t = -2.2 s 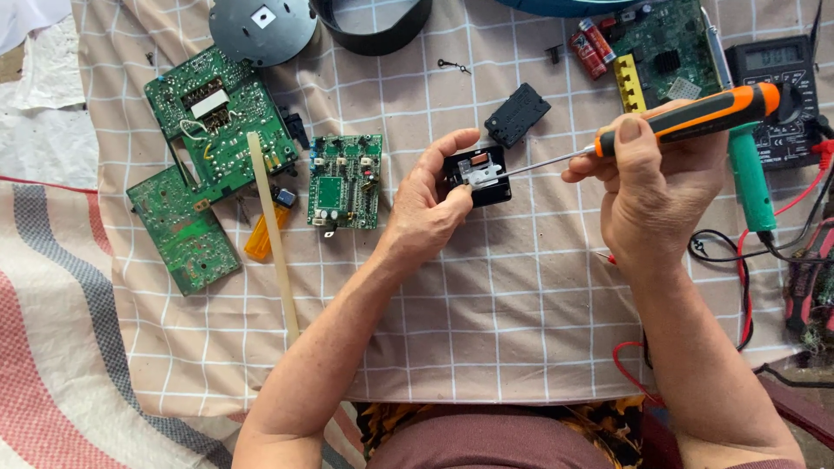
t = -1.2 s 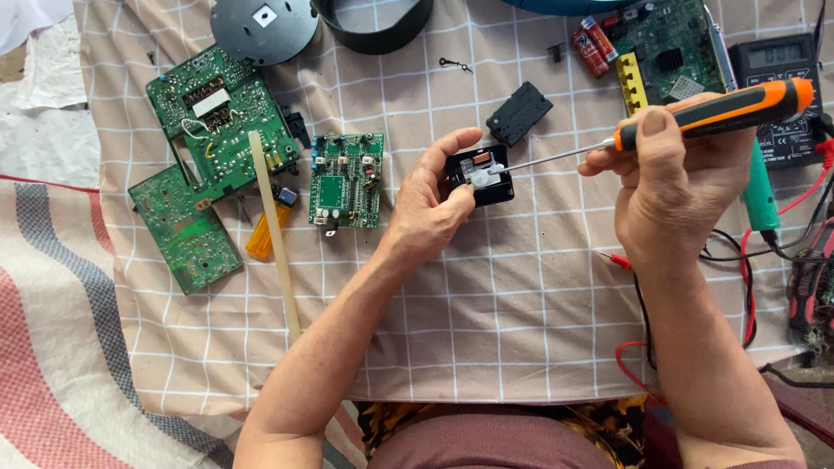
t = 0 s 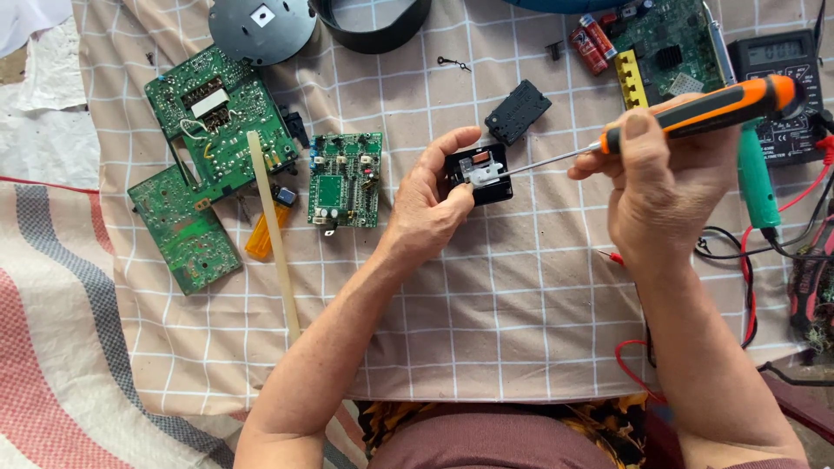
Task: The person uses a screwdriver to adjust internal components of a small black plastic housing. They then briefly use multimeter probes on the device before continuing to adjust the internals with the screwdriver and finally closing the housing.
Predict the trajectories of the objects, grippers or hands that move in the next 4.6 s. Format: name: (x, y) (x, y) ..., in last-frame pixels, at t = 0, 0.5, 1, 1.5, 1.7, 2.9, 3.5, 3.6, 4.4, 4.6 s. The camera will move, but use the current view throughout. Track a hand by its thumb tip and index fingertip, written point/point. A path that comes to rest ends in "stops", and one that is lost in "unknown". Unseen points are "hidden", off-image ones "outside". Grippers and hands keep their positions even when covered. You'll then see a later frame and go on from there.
right hand: (636, 111)/(665, 112) (644, 108)/(675, 106) (646, 109)/(671, 109) (648, 108)/(677, 103) (629, 117)/(651, 116) (630, 114)/(650, 115) (633, 112)/(652, 116) (653, 108)/(679, 108) (649, 109)/(675, 106) (644, 110)/(679, 102)

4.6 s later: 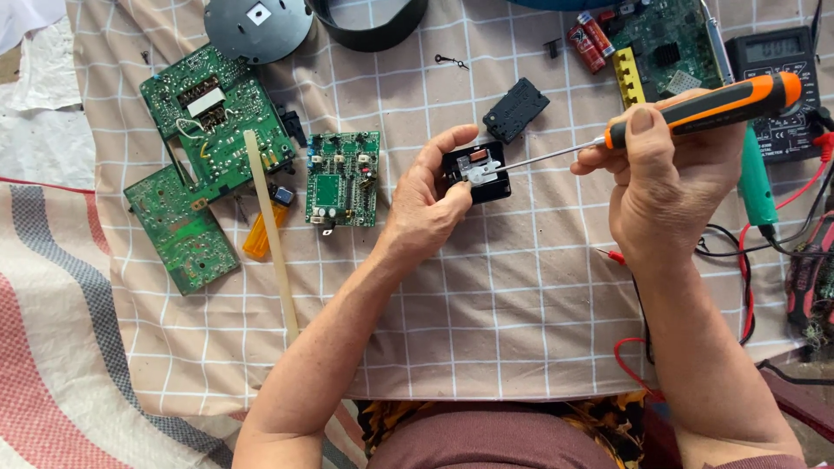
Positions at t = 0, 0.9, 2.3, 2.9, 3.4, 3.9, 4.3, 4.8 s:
right hand: (644, 109)/(678, 101) (650, 105)/(676, 105) (646, 104)/(675, 102) (642, 105)/(667, 105) (641, 105)/(668, 103) (653, 103)/(674, 106) (644, 106)/(670, 106) (637, 108)/(657, 111)

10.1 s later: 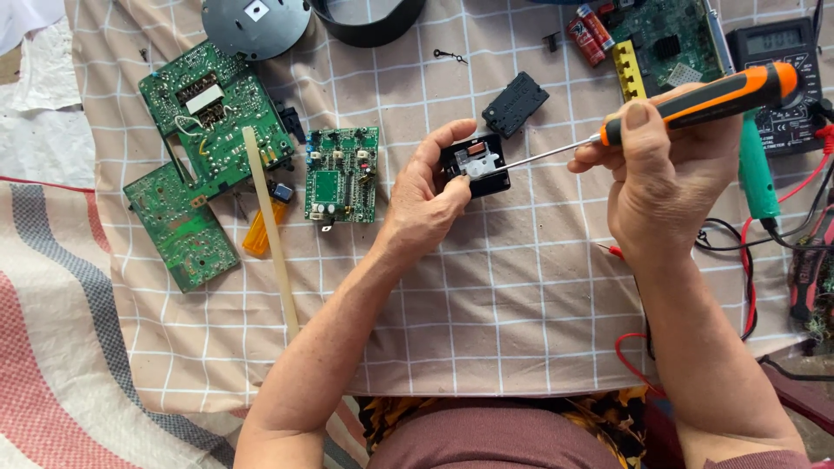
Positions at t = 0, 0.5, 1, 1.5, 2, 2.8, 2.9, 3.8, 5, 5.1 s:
orange and black screwdriver: (659, 112) (694, 108) (737, 96) outside outside outside outside outside outside outside
red multimeter probe: (614, 251) (614, 251) (614, 251) (614, 251) (614, 251) (614, 251) (614, 251) (727, 310) (705, 190) (704, 166)
black multimeter probe: hidden (650, 218) (650, 218) (650, 218) (650, 218) (650, 218) (650, 218) (698, 211) (658, 135) (659, 107)
left hand: (459, 188)/(473, 126) (459, 176)/(463, 121) (449, 163)/(462, 121) (503, 209)/(488, 141) (477, 202)/(453, 137) (492, 188)/(495, 167) (485, 184)/(489, 165) (659, 285)/(669, 283) (662, 181)/(665, 168) (661, 159)/(664, 151)
right hand: (637, 101)/(661, 102) (715, 85)/(733, 87) (787, 73)/(789, 81) outside outside outside outside outside outside outside

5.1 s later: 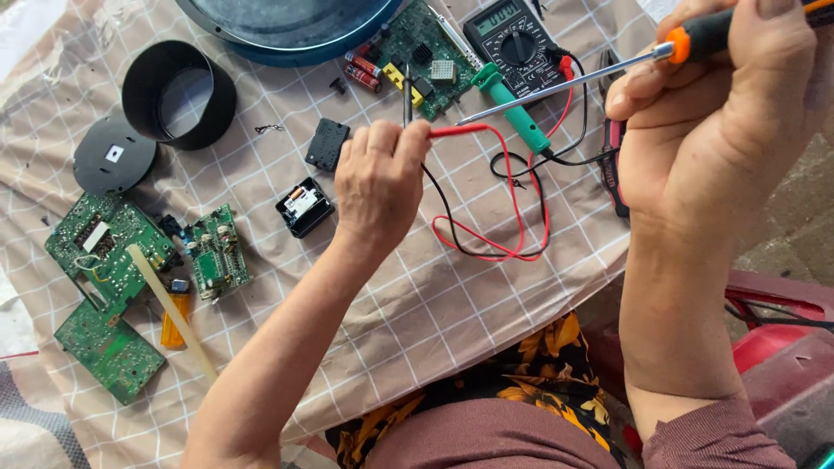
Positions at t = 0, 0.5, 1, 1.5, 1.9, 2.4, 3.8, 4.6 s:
orange and black screwdriver: (697, 39) (716, 57) (425, 109) (422, 51) (431, 52) (427, 45) (395, 95) (385, 101)
flat black plastic cover: (327, 145) (327, 145) (327, 145) (327, 145) (334, 138) (357, 187) (353, 199) (347, 171)
red multimeter probe: (446, 132) (471, 126) (453, 125) (435, 124) stops
black multimeter probe: (407, 102) (418, 76) (414, 68) stops
left hand: (424, 138)/(419, 132) (436, 133)/(462, 82) (410, 224)/(413, 210) (339, 175)/(290, 137) (349, 161)/(314, 119) (373, 211)/(346, 172) (380, 219)/(352, 182) (380, 211)/(348, 174)
right hand: outside/(725, 27) (793, 16)/(758, 22) (405, 103)/(426, 84) (395, 44)/(419, 37) (404, 49)/(430, 33) (406, 30)/(424, 24) (370, 96)/(390, 76) (358, 106)/(377, 83)

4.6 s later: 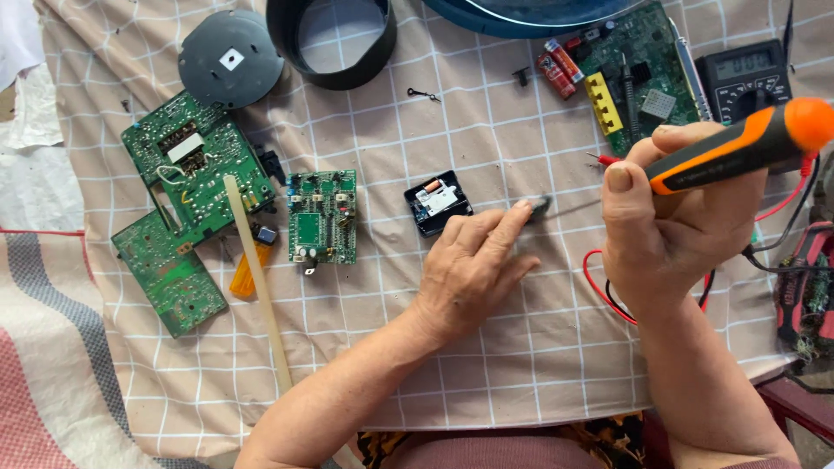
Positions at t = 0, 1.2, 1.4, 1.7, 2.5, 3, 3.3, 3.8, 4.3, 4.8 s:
orange and black screwdriver: (671, 173) (675, 145) (678, 151) (644, 162) (628, 164) (608, 171) (595, 174) (583, 184) (623, 187) (645, 170)
small black plastic housing with white internals: (437, 202) (465, 211) (479, 217) (476, 216) (477, 212) (477, 211) stops
flat black plastic cover: (536, 210) (514, 152) stops
left hand: (537, 255)/(523, 205) (484, 244)/(461, 162) (496, 253)/(479, 167) (490, 246)/(473, 160) (456, 229)/(467, 164) (457, 231)/(466, 161) (460, 229)/(467, 162) stops
right hand: (627, 164)/(668, 146) (641, 127)/(678, 125) (643, 135)/(672, 133) (613, 151)/(632, 150) (594, 155)/(613, 154) (572, 165)/(598, 157) (558, 167)/(580, 164) (542, 178)/(571, 172) (586, 174)/(606, 175) (607, 155)/(640, 154)

